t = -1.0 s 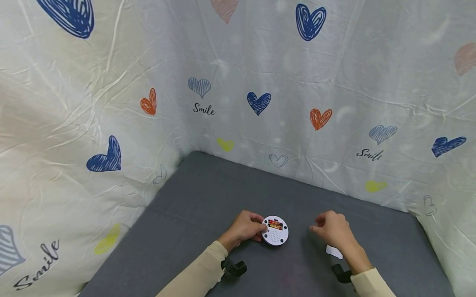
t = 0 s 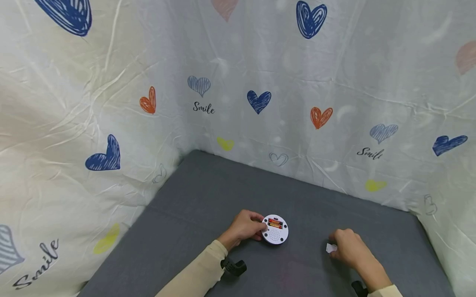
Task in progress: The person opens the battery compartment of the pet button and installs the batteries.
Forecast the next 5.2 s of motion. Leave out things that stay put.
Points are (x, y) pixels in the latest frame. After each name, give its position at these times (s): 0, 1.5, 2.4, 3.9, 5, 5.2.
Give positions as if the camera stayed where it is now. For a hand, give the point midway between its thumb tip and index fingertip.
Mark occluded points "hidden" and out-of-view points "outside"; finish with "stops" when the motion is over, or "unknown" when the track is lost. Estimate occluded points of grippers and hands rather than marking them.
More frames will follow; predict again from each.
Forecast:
small white battery cover: (332, 248) (319, 226) (294, 216) (272, 221) stops
right hand: (313, 247) (303, 229) (278, 214) (258, 219) (262, 220) (262, 220)

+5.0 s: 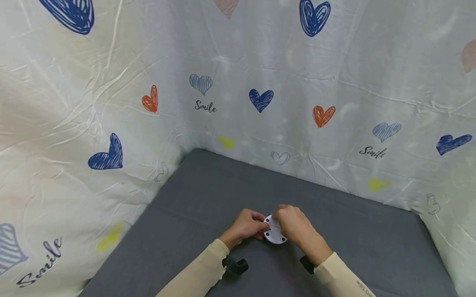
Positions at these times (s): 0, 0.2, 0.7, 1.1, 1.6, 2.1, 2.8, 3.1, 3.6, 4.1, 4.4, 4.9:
right hand: (264, 219) (264, 219) (265, 217) (267, 210) (265, 216) (265, 216) (273, 213) (276, 216) (270, 226) (269, 228) (269, 228) (270, 221)

